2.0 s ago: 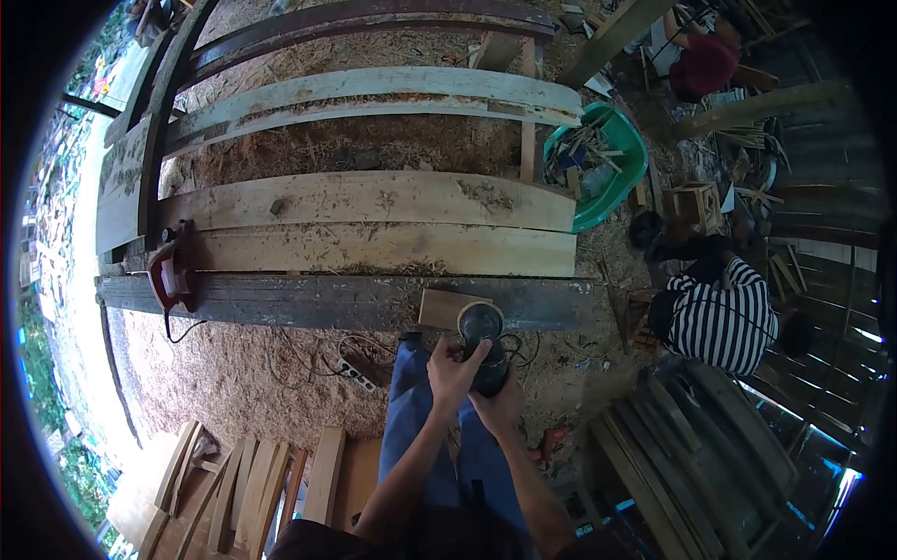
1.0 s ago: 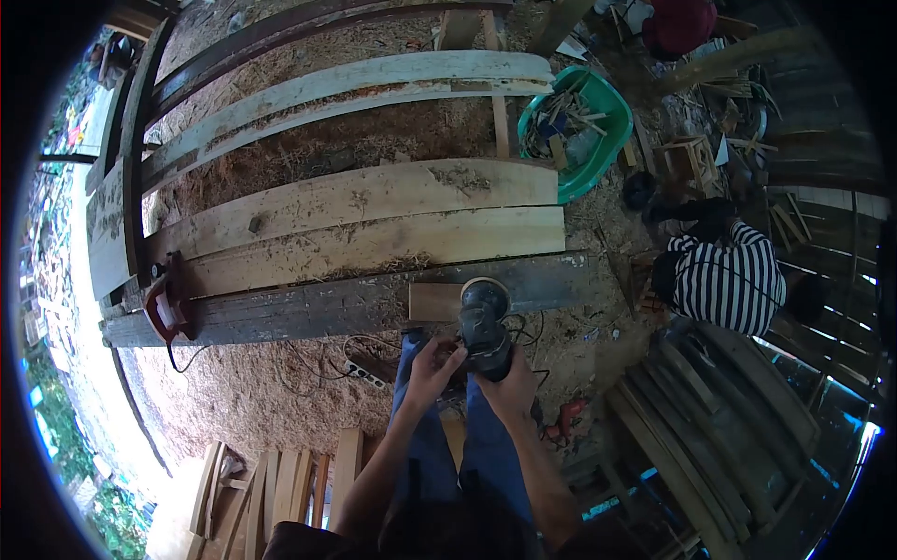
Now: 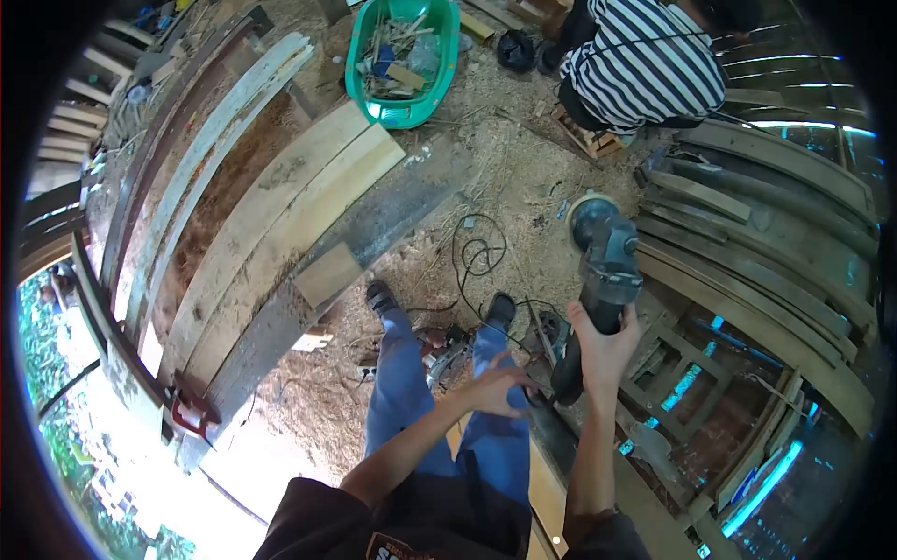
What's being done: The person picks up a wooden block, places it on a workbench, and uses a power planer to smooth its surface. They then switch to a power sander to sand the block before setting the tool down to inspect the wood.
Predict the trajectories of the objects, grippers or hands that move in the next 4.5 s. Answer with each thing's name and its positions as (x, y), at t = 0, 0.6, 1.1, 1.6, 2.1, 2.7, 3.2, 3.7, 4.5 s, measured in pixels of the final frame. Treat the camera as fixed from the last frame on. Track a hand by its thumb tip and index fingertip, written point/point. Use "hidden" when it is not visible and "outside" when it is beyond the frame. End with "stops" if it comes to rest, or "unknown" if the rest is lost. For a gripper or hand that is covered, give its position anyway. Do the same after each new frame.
dark handheld power sander: (607, 273) (614, 271) (524, 391) (374, 474) (428, 407) (456, 332) (457, 302) (449, 300) (449, 300)
left hand: (525, 415)/(535, 383) (384, 422)/(380, 425) (343, 465)/(337, 463) (315, 478)/(311, 466) (344, 457)/(346, 432) (392, 378)/(393, 368) (417, 329)/(419, 321) (418, 331)/(420, 323) (440, 382)/(441, 371)
right hand: (577, 305)/(601, 291) (600, 316)/(615, 296) (500, 436)/(521, 424) (362, 511)/(383, 501) (413, 447)/(433, 433) (461, 354)/(471, 335) (454, 314)/(464, 301) (446, 322)/(450, 310) (464, 391)/(469, 378)

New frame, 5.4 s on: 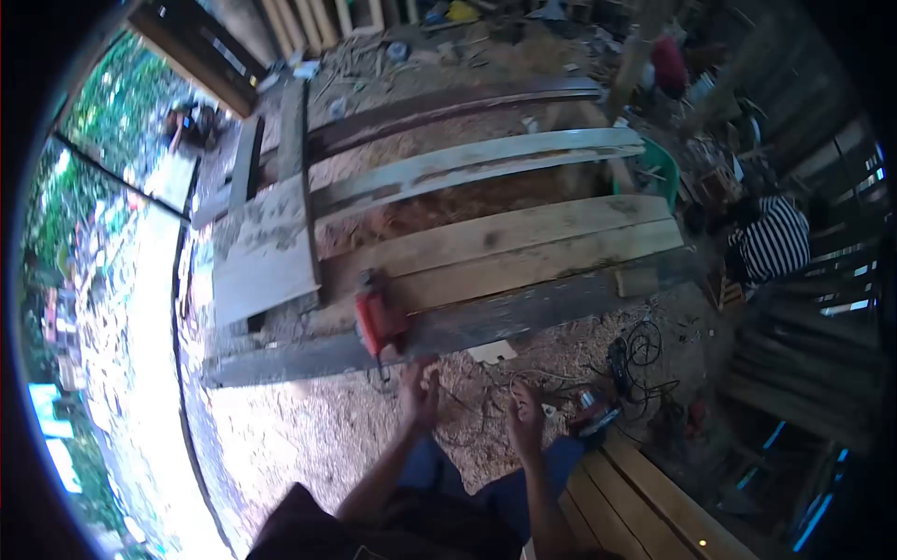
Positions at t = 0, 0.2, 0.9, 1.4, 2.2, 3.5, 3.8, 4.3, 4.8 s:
red electric planer: (377, 316) (377, 316) (373, 310) (455, 342) (657, 380) (597, 334) (571, 318) (555, 317) (554, 316)
small wooden block: (638, 280) (638, 280) (638, 280) (638, 280) (638, 280) (539, 308) stops
left hand: (436, 373)/(436, 361) (337, 354)/(341, 347) (320, 356)/(324, 350) (357, 345)/(363, 338) (598, 351)/(599, 339) (536, 324)/(532, 306) (517, 313)/(514, 291) (501, 305)/(500, 287) (509, 304)/(509, 289)
right hand: (510, 400)/(516, 384) (383, 360)/(392, 345) (366, 313)/(373, 310) (459, 352)/(463, 342) (652, 391)/(662, 387) (595, 344)/(599, 338) (567, 324)/(574, 322) (552, 320)/(555, 324) (550, 319)/(555, 320)

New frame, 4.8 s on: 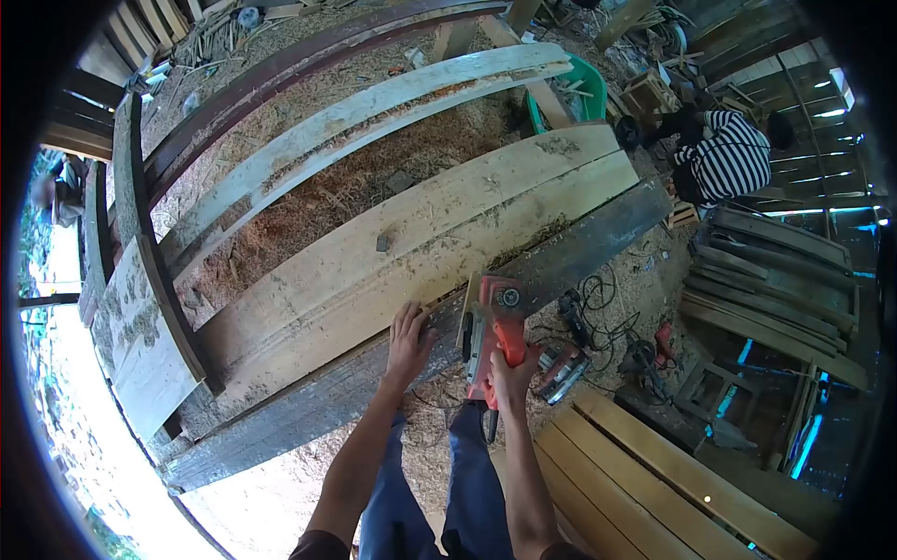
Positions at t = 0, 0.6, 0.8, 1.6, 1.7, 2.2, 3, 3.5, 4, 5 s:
red electric planer: (498, 337) (501, 335) (506, 335) (507, 326) (513, 332) (555, 336) (249, 478) (183, 468) (166, 461) (165, 465)
small wooden block: (469, 305) (469, 305) (469, 305) (469, 305) (473, 305) (478, 314) (257, 463) (203, 463) (188, 465) (177, 471)
left hand: (433, 331)/(427, 309) (455, 344)/(442, 311) (458, 346)/(452, 313) (460, 343)/(458, 326) (459, 346)/(457, 326) (486, 350)/(457, 315) (261, 486)/(233, 472) (209, 485)/(185, 468) (196, 480)/(177, 469) (192, 473)/(183, 472)
right hand: (494, 349)/(501, 346) (497, 351)/(505, 349) (502, 350)/(514, 348) (505, 341)/(514, 336) (510, 349)/(519, 342) (556, 361)/(560, 346) (261, 494)/(262, 483) (189, 479)/(190, 471) (170, 470)/(171, 462) (169, 472)/(169, 466)

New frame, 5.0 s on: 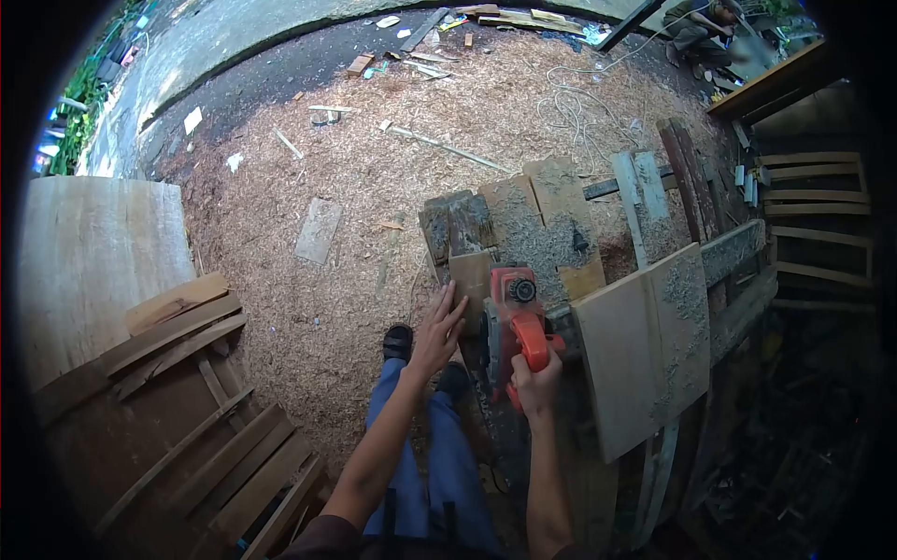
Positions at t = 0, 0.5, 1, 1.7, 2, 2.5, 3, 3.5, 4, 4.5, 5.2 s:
red electric planer: (521, 333) (508, 323) (509, 321) (508, 321) (509, 326) (503, 320) (497, 319) (499, 317) (497, 314) (495, 308) (492, 301)
small wooden block: (474, 287) (457, 278) stops
left hand: (467, 329)/(466, 297) (455, 318)/(453, 291) (452, 304)/(454, 293) (452, 295)/(448, 288) (453, 292)/(449, 283) (450, 290)/(434, 272) (433, 302)/(423, 288) (439, 308)/(430, 295) (436, 309)/(428, 296) (427, 319)/(420, 307) (427, 318)/(420, 305)
right hand: (516, 358)/(519, 347) (504, 346)/(508, 338) (503, 342)/(507, 338) (504, 342)/(507, 333) (503, 349)/(506, 339) (503, 341)/(506, 333) (494, 342)/(498, 336) (496, 338)/(499, 334) (494, 337)/(498, 333) (492, 330)/(497, 327) (490, 323)/(495, 320)

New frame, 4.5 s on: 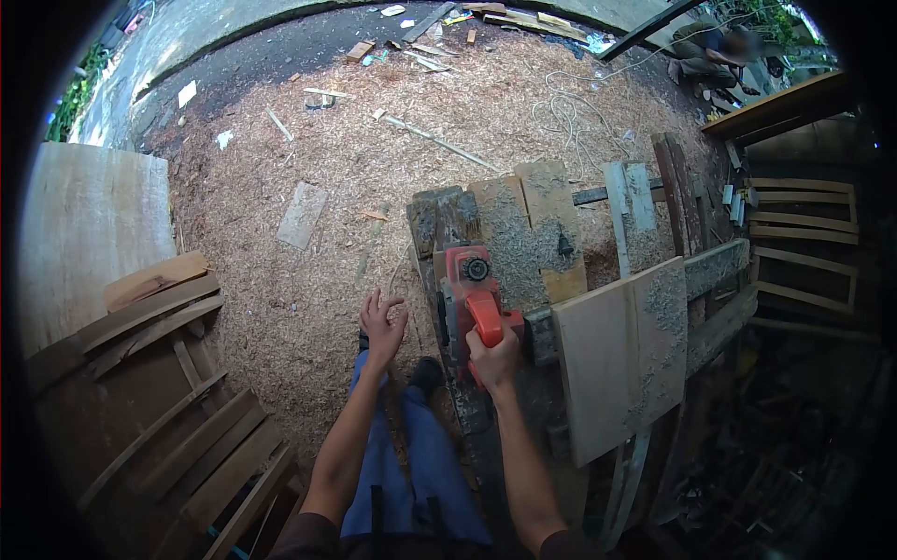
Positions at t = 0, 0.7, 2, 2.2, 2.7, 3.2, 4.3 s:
red electric planer: (476, 308) (474, 300) (493, 328) (505, 348) (511, 375) (528, 372) (529, 372)
small wooden block: (440, 269) (440, 269) (440, 269) (440, 269) (440, 269) (489, 305) (441, 299)
left hand: (407, 314)/(400, 301) (406, 313)/(400, 299) (404, 319)/(397, 306) (414, 328)/(409, 314) (445, 329)/(443, 308) (456, 313)/(451, 283) (410, 306)/(413, 286)
right hand: (473, 330)/(478, 327) (470, 323)/(476, 319) (486, 354)/(488, 342) (497, 377)/(498, 363) (502, 404)/(506, 389) (516, 402)/(520, 389) (517, 399)/(523, 383)

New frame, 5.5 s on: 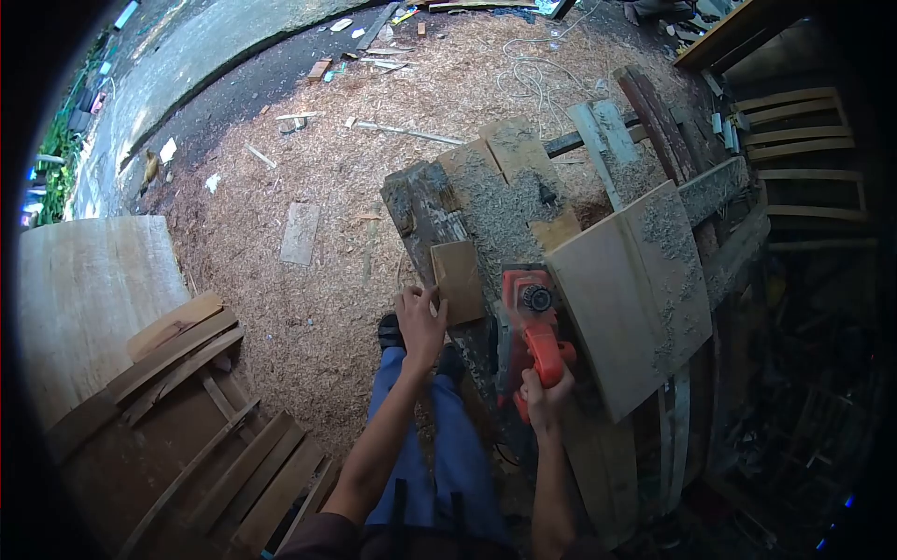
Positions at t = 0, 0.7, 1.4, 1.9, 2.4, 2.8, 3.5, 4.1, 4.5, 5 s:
red electric planer: (533, 337) (476, 318) (475, 330) (474, 327) (470, 328) (469, 323) (468, 319) (466, 313) (465, 309) (463, 304)
small wooden block: (457, 283) (440, 250) stops
left hand: (436, 296)/(424, 283) (417, 288)/(416, 270) (410, 292)/(412, 274) (390, 309)/(391, 292) (390, 322)/(389, 306) (389, 327)/(387, 311) (393, 315)/(392, 300) stops
right hand: (527, 370)/(531, 352) (471, 341)/(474, 330) (474, 352)/(476, 341) (470, 351)/(471, 340) (466, 349)/(467, 351) (467, 344)/(469, 347) (464, 339)/(468, 341) (462, 334)/(467, 332) (461, 330)/(465, 328) (459, 325)/(463, 322)

